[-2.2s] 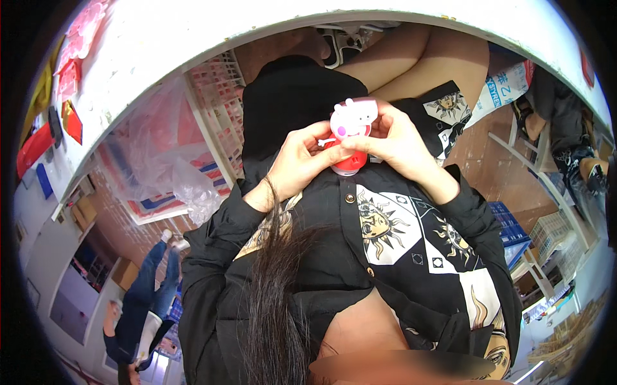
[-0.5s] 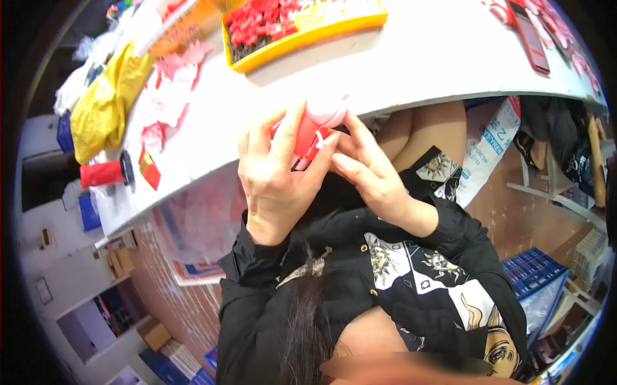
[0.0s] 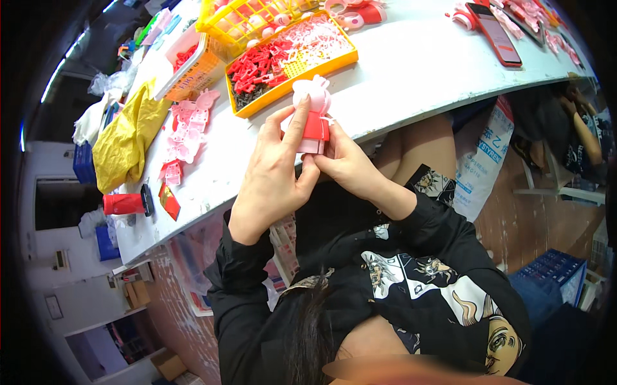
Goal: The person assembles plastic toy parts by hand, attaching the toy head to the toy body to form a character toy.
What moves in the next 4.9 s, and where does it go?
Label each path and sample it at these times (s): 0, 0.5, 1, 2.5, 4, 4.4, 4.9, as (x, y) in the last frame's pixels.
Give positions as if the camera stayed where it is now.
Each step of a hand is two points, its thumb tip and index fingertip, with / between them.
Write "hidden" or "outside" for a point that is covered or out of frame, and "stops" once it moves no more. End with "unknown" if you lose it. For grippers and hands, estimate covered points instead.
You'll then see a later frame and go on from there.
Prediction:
pink and red pig toy front half with arms: (323, 123) (330, 125) (344, 128) (339, 139) (374, 120) (373, 118) (368, 118)
pink and red pig toy back shell: (308, 114) (305, 105) (278, 119) (287, 116) (291, 120) (290, 118) (288, 115)
left hand: (309, 155)/(308, 99) (291, 135)/(291, 90) (255, 132)/(270, 125) (335, 157)/(330, 146) (298, 148)/(271, 121) (297, 144)/(269, 119) (300, 143)/(272, 118)
right hand: (311, 155)/(305, 115) (328, 147)/(321, 122) (343, 154)/(334, 131) (338, 165)/(330, 147) (371, 145)/(362, 131) (370, 144)/(363, 132) (365, 142)/(360, 126)

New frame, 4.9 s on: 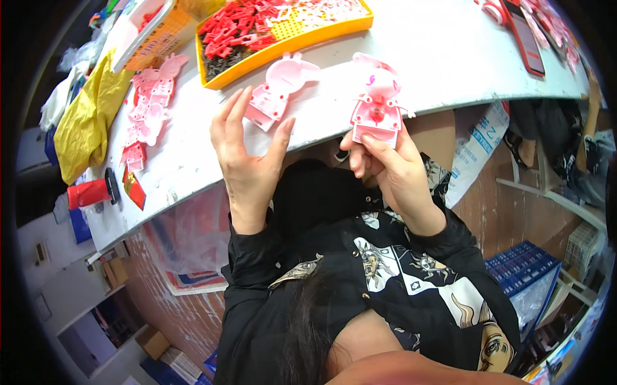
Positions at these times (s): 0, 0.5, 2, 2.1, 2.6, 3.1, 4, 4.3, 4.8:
pink and red pig toy front half with arms: (378, 102) (372, 108) (354, 133) (356, 132) (363, 129) (358, 131) (351, 134) (351, 135) (352, 129)
pink and red pig toy back shell: (277, 90) (277, 90) (277, 90) (277, 90) (284, 91) (291, 91) stops
left hand: (287, 124)/(254, 92) (352, 138)/(351, 113) (327, 157)/(322, 139) (275, 134)/(251, 115) (281, 114)/(259, 93) (285, 115)/(265, 86) (285, 113)/(265, 86) stops
right hand: (372, 131)/(365, 109) (362, 137)/(358, 119) (374, 156)/(339, 135) (382, 152)/(340, 130) (384, 152)/(347, 125) unknown

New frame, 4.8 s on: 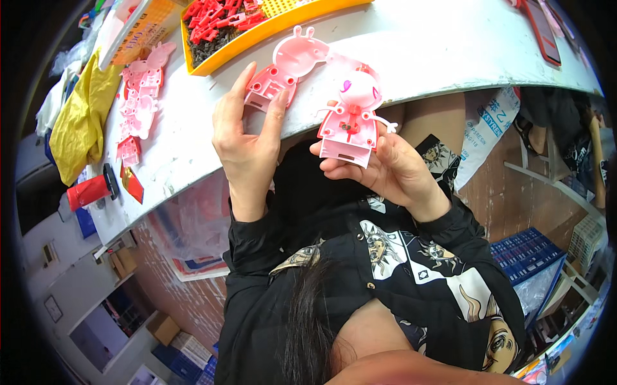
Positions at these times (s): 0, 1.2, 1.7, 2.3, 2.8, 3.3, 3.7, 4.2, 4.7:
pink and red pig toy front half with arms: (353, 112) (351, 112) (349, 109) (349, 106) (371, 113) (375, 112) (377, 111) (376, 111) (370, 101)
left hand: (283, 95)/(254, 69) (283, 96)/(254, 68) (283, 97)/(251, 71) (339, 146)/(352, 132) (342, 156)/(345, 142) (335, 149)/(339, 139) (344, 156)/(345, 141) (336, 153)/(348, 142) (338, 143)/(348, 130)
right hand: (388, 135)/(333, 116) (376, 141)/(335, 105) (369, 136)/(332, 111) (372, 142)/(339, 107) (354, 166)/(359, 101) (357, 158)/(365, 101) (357, 158)/(366, 97) (355, 160)/(364, 101) (360, 149)/(363, 89)

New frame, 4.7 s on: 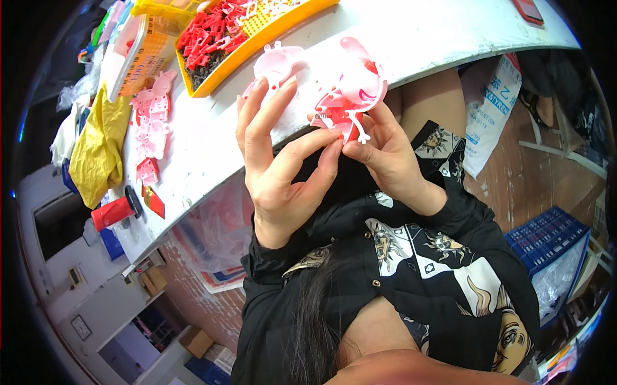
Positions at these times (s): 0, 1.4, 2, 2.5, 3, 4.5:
pink and red pig toy front half with arms: (349, 98) (340, 78) (340, 89) (344, 91) (358, 87) (260, 59)
pink and red pig toy back shell: (273, 73) (273, 73) (273, 73) (267, 85) (272, 85) (202, 60)
left hand: (327, 142)/(331, 129) (309, 133)/(288, 100) (314, 138)/(296, 112) (268, 104)/(232, 88) (292, 115)/(268, 80) (220, 111)/(181, 74)
right hand: (346, 145)/(344, 89) (360, 107)/(328, 87) (370, 111)/(325, 98) (373, 118)/(325, 104) (382, 114)/(338, 90) (258, 108)/(258, 56)

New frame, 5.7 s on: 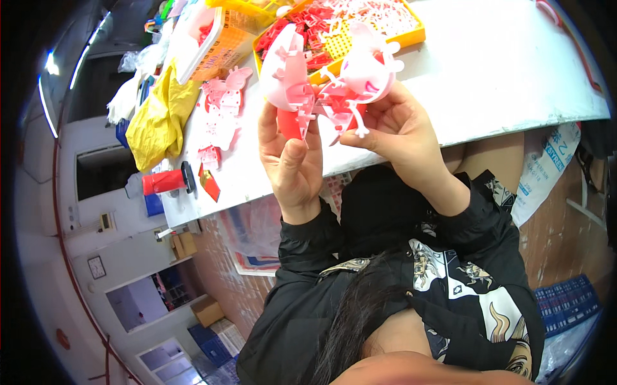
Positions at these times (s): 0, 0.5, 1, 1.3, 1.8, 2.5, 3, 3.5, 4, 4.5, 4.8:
pink and red pig toy front half with arms: (359, 85) (345, 89) (335, 92) (334, 92) (335, 91) (338, 89) (348, 86) (355, 86) (358, 89) (373, 82) (370, 86)
pink and red pig toy back shell: (290, 85) (294, 84) (291, 84) (293, 84) (296, 82) (301, 79) (316, 77) (320, 79) (328, 82) (352, 75) (351, 81)
left hand: (297, 146)/(268, 91) (306, 148)/(265, 94) (305, 144)/(258, 94) (307, 143)/(259, 93) (307, 141)/(266, 89) (290, 133)/(274, 89) (307, 131)/(285, 82) (311, 136)/(285, 88) (323, 137)/(292, 88) (358, 120)/(331, 68) (359, 108)/(335, 70)
right hand: (349, 139)/(349, 80) (339, 142)/(344, 86) (334, 139)/(340, 86) (333, 141)/(340, 86) (332, 140)/(340, 87) (329, 142)/(349, 87) (338, 139)/(352, 85) (343, 138)/(351, 88) (349, 137)/(348, 87) (358, 120)/(358, 74) (354, 120)/(344, 81)

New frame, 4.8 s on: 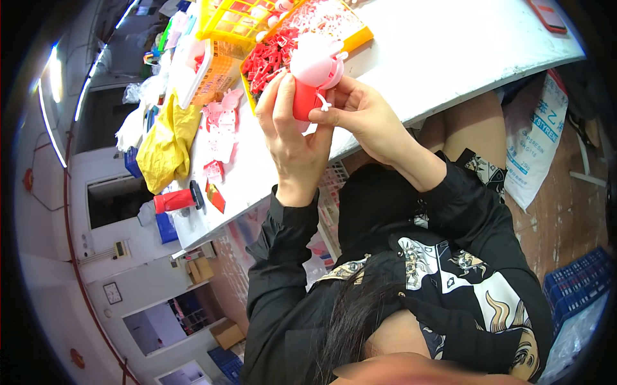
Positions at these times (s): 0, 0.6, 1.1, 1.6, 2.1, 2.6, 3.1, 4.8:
pink and red pig toy front half with arms: (326, 85) (305, 114) (335, 185) (343, 213) (370, 233) (392, 252) (393, 253) (399, 205)
pink and red pig toy back shell: (308, 83) (286, 115) (326, 168) (332, 207) (365, 222) (388, 240) (390, 243) hidden
left hand: (324, 105)/(290, 76) (303, 127)/(264, 119) (336, 181)/(322, 175) (344, 209)/(322, 187) (375, 233)/(364, 205) (386, 264)/(384, 231) (389, 265)/(387, 236) (400, 222)/(404, 207)
right hand: (314, 113)/(307, 85) (310, 143)/(300, 111) (343, 172)/(342, 143) (361, 210)/(323, 190) (390, 231)/(366, 205) (401, 257)/(398, 234) (399, 257)/(398, 239) (407, 176)/(401, 178)

